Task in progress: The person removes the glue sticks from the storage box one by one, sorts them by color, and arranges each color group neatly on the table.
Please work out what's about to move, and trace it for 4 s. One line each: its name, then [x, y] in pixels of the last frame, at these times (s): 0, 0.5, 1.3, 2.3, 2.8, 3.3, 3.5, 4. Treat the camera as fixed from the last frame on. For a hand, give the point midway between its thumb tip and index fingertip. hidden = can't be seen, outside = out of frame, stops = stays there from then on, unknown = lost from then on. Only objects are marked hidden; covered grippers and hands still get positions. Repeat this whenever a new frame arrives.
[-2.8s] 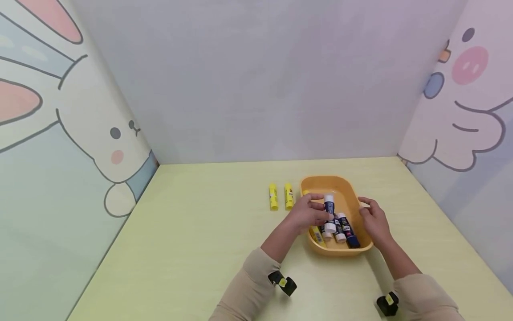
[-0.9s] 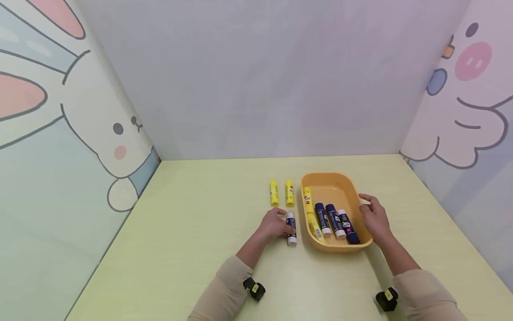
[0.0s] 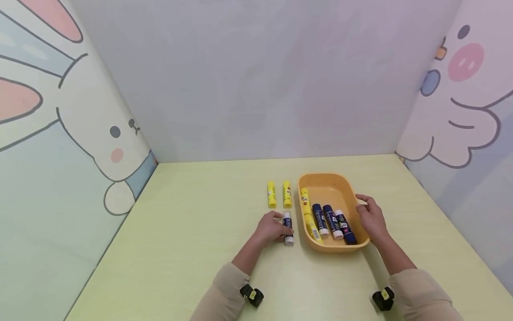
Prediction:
left hand: [289, 227] [288, 223] [288, 227] [297, 209] [306, 206] [325, 208] [328, 209] [335, 206]

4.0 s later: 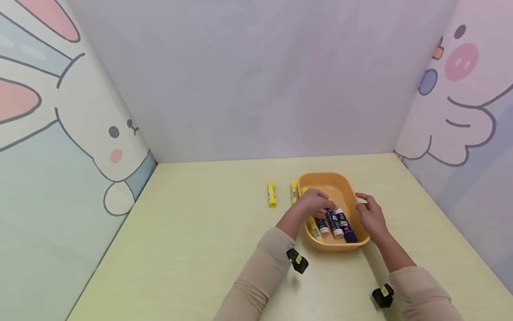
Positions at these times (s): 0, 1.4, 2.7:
left hand: [335, 204] [341, 214] [343, 210]

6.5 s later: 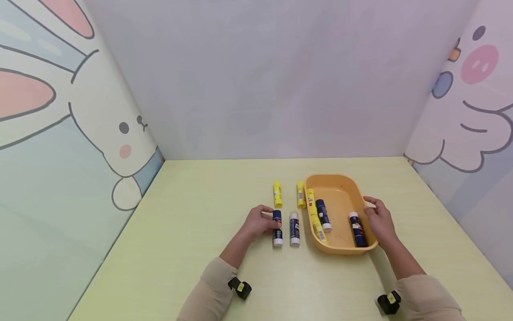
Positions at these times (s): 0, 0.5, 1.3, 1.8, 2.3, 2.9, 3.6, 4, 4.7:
left hand: [278, 220] [279, 221] [277, 222] [274, 221] [282, 207] [307, 199] [333, 199] [337, 199] [336, 202]

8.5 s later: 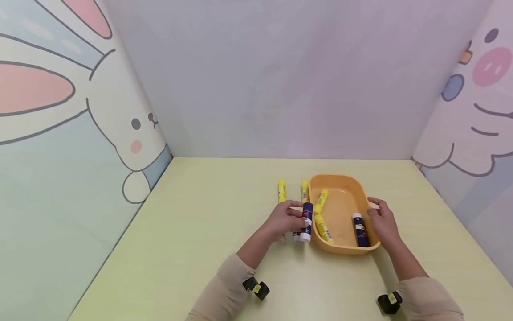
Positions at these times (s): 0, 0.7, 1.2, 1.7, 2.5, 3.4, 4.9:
navy glue stick with navy cap: [306, 222] [283, 226] [271, 228] [258, 224] [257, 225] [254, 224] [252, 224]
left hand: [308, 216] [284, 220] [270, 222] [258, 220] [257, 221] [252, 220] [248, 219]

